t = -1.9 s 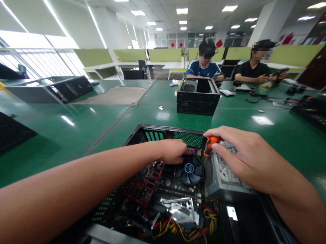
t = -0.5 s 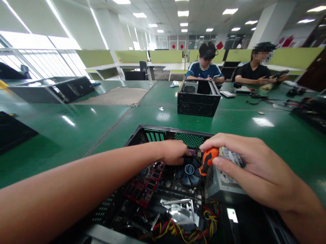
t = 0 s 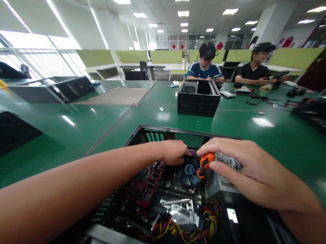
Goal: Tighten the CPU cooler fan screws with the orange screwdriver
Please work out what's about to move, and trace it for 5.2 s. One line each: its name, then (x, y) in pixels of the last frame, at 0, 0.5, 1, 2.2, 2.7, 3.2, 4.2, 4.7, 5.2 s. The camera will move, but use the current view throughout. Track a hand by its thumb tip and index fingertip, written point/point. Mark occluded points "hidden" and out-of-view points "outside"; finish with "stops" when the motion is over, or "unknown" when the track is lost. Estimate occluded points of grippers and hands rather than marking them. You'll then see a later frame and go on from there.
orange and black screwdriver: (205, 165) (205, 165) (203, 170) (209, 146) (209, 147) (210, 146) (204, 165) stops
right hand: (210, 163)/(196, 159) (209, 165)/(197, 160) (204, 172)/(196, 168) (215, 145)/(201, 139) (215, 145)/(201, 139) (215, 144)/(203, 140) (210, 161)/(195, 159) (208, 164)/(194, 161) (209, 164)/(194, 162)

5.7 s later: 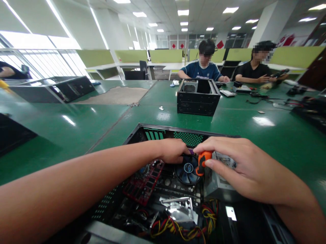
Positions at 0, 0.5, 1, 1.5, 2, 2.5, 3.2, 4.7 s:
orange and black screwdriver: (203, 163) (202, 165) (204, 171) (216, 137) (210, 142) (209, 142) stops
right hand: (206, 162)/(193, 157) (206, 167)/(190, 158) (202, 178)/(200, 172) (220, 138)/(209, 130) (213, 141)/(202, 135) (211, 143)/(201, 136) (212, 143)/(201, 136) (211, 146)/(204, 141)

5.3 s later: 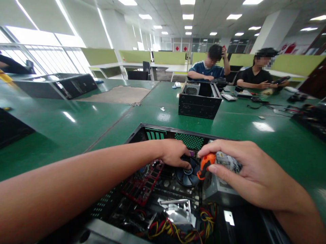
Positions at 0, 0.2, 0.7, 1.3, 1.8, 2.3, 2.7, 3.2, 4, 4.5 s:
orange and black screwdriver: (205, 165) (205, 165) (203, 166) (204, 165) (204, 171) (210, 147) (211, 144) (210, 147) stops
left hand: (191, 168)/(185, 162) (190, 175)/(185, 162) (188, 160)/(185, 163) (191, 165)/(187, 162) (187, 178)/(189, 162) (181, 165)/(189, 161) (181, 165)/(187, 161) (181, 166)/(187, 161) (182, 167)/(189, 160) (188, 178)/(186, 160)
right hand: (211, 164)/(198, 160) (209, 166)/(198, 159) (208, 167)/(196, 160) (207, 168)/(197, 161) (204, 175)/(199, 172) (215, 145)/(205, 139) (218, 143)/(207, 138) (213, 147)/(203, 142) (208, 150)/(201, 144) (213, 146)/(205, 141)

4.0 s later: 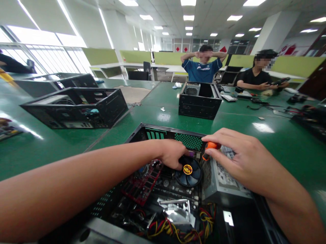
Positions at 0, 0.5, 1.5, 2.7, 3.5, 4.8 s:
orange and black screwdriver: (210, 149) (210, 147) (204, 164) stops
left hand: (182, 168)/(189, 160) (188, 178)/(186, 161) (191, 172)/(185, 162) (184, 176)/(184, 163) (185, 175)/(185, 162) (185, 181)/(190, 163)
right hand: (208, 150)/(201, 145) (213, 147)/(205, 141) (208, 162)/(196, 159) (209, 162)/(196, 159) (207, 163)/(197, 160) (209, 162)/(195, 156)

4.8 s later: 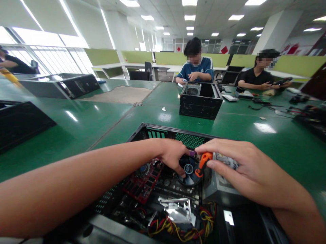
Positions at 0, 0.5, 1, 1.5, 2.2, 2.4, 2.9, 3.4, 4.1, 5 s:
orange and black screwdriver: (204, 163) (213, 145) (210, 148) (207, 148) (207, 160) (204, 162) (202, 167) (201, 169) (206, 174) (211, 146)
right hand: (209, 161)/(195, 155) (217, 143)/(204, 138) (214, 145)/(202, 140) (210, 149)/(197, 141) (212, 157)/(199, 151) (209, 160)/(195, 157) (205, 167)/(193, 162) (202, 172)/(194, 167) (201, 181)/(212, 176) (218, 146)/(207, 140)

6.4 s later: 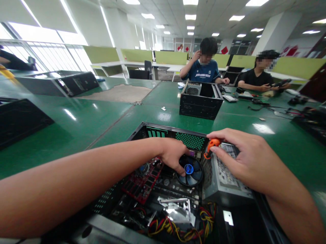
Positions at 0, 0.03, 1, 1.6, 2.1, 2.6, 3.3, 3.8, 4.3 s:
orange and black screwdriver: (211, 147) (211, 147) (211, 146) (212, 146) (210, 158) (205, 163) (204, 164) (209, 176) (207, 170)
left hand: (185, 178)/(188, 159) (185, 178)/(188, 159) (184, 178)/(189, 158) (180, 171)/(189, 159) (181, 168)/(190, 160) stops
right hand: (215, 147)/(207, 142) (214, 147)/(207, 142) (215, 145)/(204, 139) (216, 146)/(207, 138) (214, 154)/(205, 146) (210, 160)/(200, 156) (209, 163)/(198, 156) (204, 187)/(208, 177) (205, 177)/(205, 169)

